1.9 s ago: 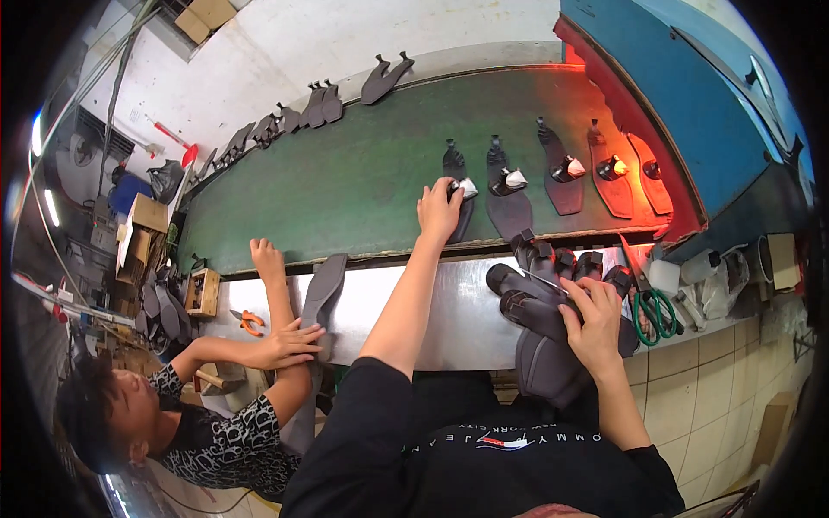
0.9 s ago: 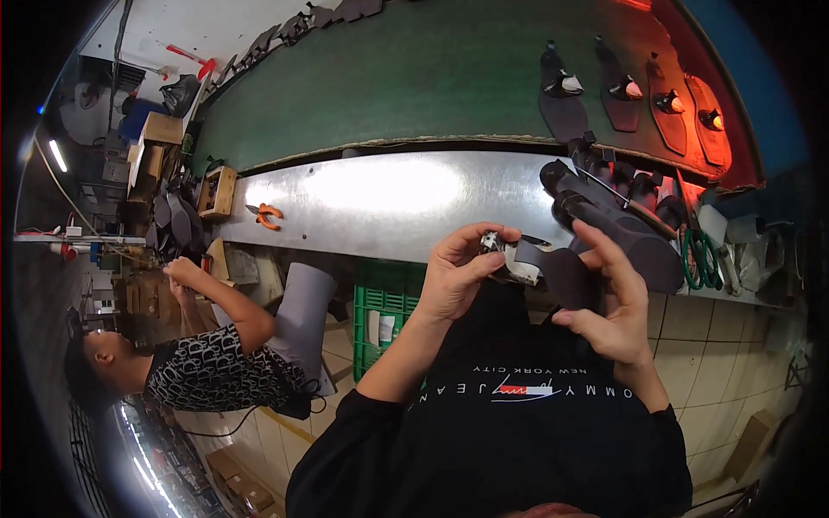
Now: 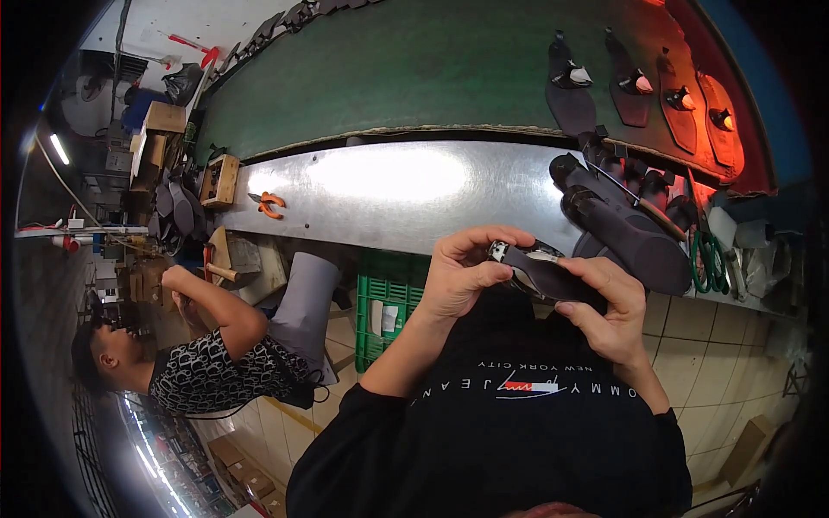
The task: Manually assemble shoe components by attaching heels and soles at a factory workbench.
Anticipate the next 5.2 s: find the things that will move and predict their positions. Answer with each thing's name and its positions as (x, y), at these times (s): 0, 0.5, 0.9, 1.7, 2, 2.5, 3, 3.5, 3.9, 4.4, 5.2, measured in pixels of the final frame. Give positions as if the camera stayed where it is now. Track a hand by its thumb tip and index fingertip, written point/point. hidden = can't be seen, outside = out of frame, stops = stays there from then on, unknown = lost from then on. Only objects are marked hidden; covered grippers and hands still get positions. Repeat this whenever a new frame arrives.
black shoe sole with heel: (547, 276) (544, 275) (548, 281) (544, 278) (545, 277) (538, 273) (547, 273) (550, 276) (537, 286) (540, 286) (454, 144)
left hand: (508, 275)/(511, 240) (507, 279)/(514, 242) (504, 283)/(518, 249) (507, 284)/(535, 259) (507, 271)/(533, 235) (514, 275)/(532, 238) (517, 269)/(538, 234) (512, 256)/(529, 217) (521, 273)/(541, 258) (532, 278)/(535, 276) (395, 214)/(405, 211)
right hand: (566, 308)/(565, 263) (568, 306)/(562, 263) (561, 304)/(558, 264) (560, 300)/(557, 259) (558, 289)/(554, 263) (553, 297)/(545, 281) (545, 304)/(550, 284) (548, 306)/(552, 291) (554, 291)/(570, 287) (551, 293)/(564, 282) (623, 188)/(627, 174)

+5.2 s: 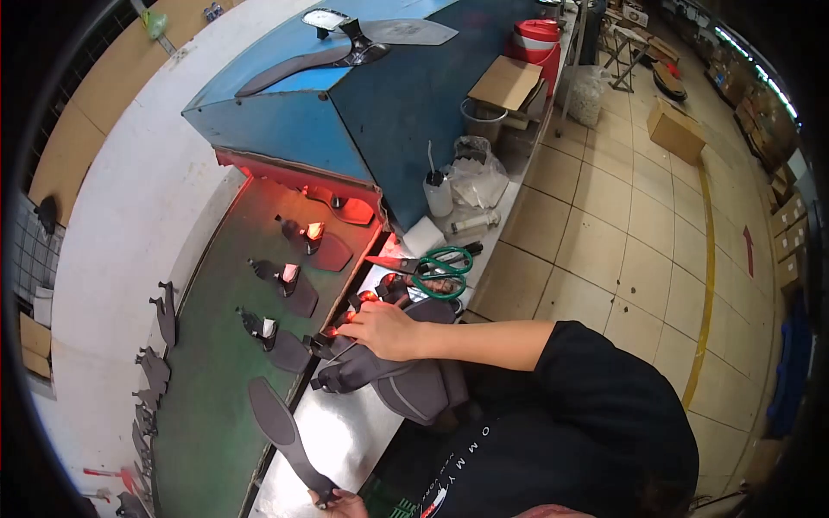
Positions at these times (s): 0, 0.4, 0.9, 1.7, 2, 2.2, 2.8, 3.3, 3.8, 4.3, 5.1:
black shoe sole with heel: (285, 436) (274, 434) (282, 389) (325, 378) (327, 365) (326, 370) (332, 378) (291, 385) (297, 407) (257, 467) (267, 517)
black shoe sole with heel: (276, 341) (276, 341) (276, 341) (276, 341) (276, 341) (276, 341) (276, 341) (276, 341) (276, 341) (276, 341) (255, 352)
thin metal awl with wooden handle: (352, 344) (339, 336) (371, 457) (369, 431) (354, 446) (350, 444) (345, 431) (358, 448) (353, 438) (353, 429) (342, 345)
left hand: (317, 500)/(317, 493) (306, 479)/(309, 472) (296, 443)/(306, 435) (314, 448)/(334, 435) (279, 448)/(311, 432) (281, 455)/(308, 438) (283, 456)/(324, 436) (284, 439)/(320, 428) (290, 444)/(334, 427) (261, 504)/(278, 480) (267, 339)/(255, 341)
right hand: (354, 340)/(343, 332) (358, 337)/(346, 329) (381, 449)/(334, 433) (389, 438)/(357, 432) (373, 446)/(345, 411) (363, 442)/(342, 418) (359, 429)/(355, 427) (373, 445)/(373, 442) (366, 438)/(375, 433) (371, 429)/(374, 423) (371, 346)/(352, 335)

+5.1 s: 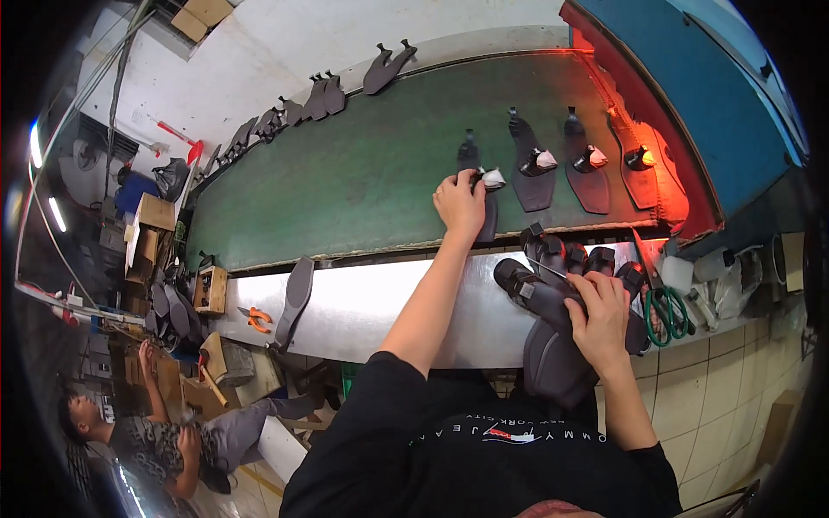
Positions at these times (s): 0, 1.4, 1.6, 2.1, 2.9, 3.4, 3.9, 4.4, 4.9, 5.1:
black shoe sole with heel: (478, 188) (509, 365) (504, 375) (499, 374) (498, 373) (505, 382) (503, 381) (511, 375) (506, 367) (506, 366)
thin metal awl with wooden handle: (560, 275) (588, 275) stops
left hand: (484, 185)/(472, 173) (473, 363)/(478, 337) (469, 364)/(475, 338) (471, 368)/(477, 342) (473, 374)/(480, 349) (471, 385)/(483, 360) (465, 387)/(485, 367) (477, 378)/(495, 347) (479, 374)/(499, 333) (482, 374)/(500, 332)
right hand: (574, 303)/(576, 279) (528, 392)/(547, 367) (522, 399)/(528, 359) (527, 392)/(523, 360) (528, 392)/(519, 362) (523, 397)/(516, 369) (520, 398)/(513, 373) (520, 383)/(517, 356) (522, 376)/(516, 367) (520, 377)/(515, 370)

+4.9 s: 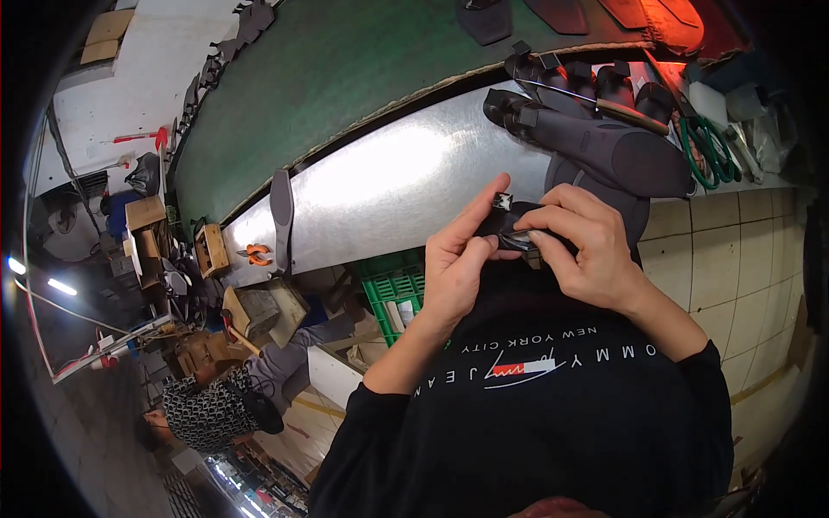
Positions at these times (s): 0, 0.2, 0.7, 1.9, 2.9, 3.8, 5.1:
black shoe sole with heel: (518, 225) (518, 224) (526, 233) (521, 242) (532, 244) (408, 107) (523, 106)
thin metal awl with wooden handle: (598, 104) (598, 104) (598, 104) (598, 104) (598, 104) (574, 130) (462, 210)
left hand: (489, 243)/(501, 184) (494, 241)/(502, 183) (498, 238)/(512, 191) (500, 221)/(521, 215) (468, 223)/(475, 213) (380, 181)/(398, 175) (364, 167)/(433, 163)
right hand: (544, 235)/(534, 224) (542, 237)/(533, 228) (546, 268)/(536, 243) (541, 248)/(558, 240) (578, 185)/(571, 179) (598, 156)/(596, 136) (492, 231)/(482, 168)

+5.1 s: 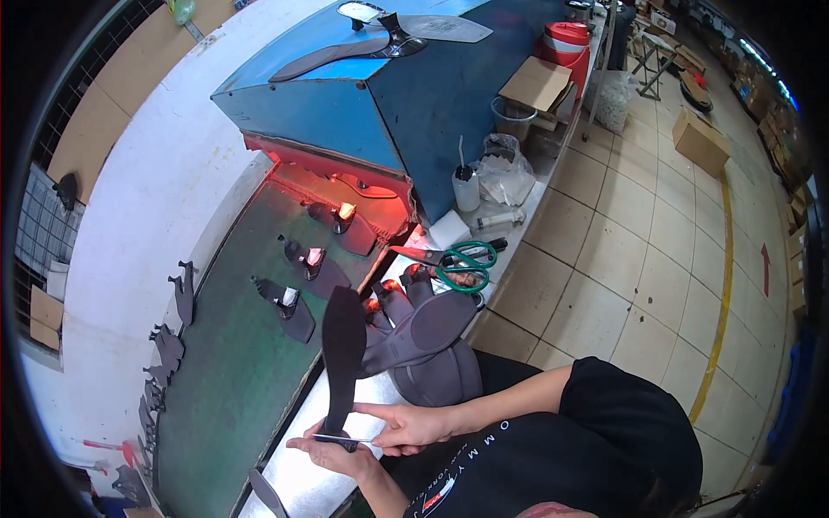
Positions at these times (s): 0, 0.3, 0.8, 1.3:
black shoe sole with heel: (342, 363) (364, 359) (364, 385) (295, 376)
thin metal awl with wooden handle: (356, 440) (376, 389) (367, 423) (368, 419)
left hand: (286, 446)/(322, 425) (315, 433)/(334, 424) (292, 454)/(340, 427) (306, 426)/(342, 408)
right hand: (376, 440)/(352, 410) (378, 387)/(381, 398) (381, 423)/(380, 420) (383, 425)/(382, 423)

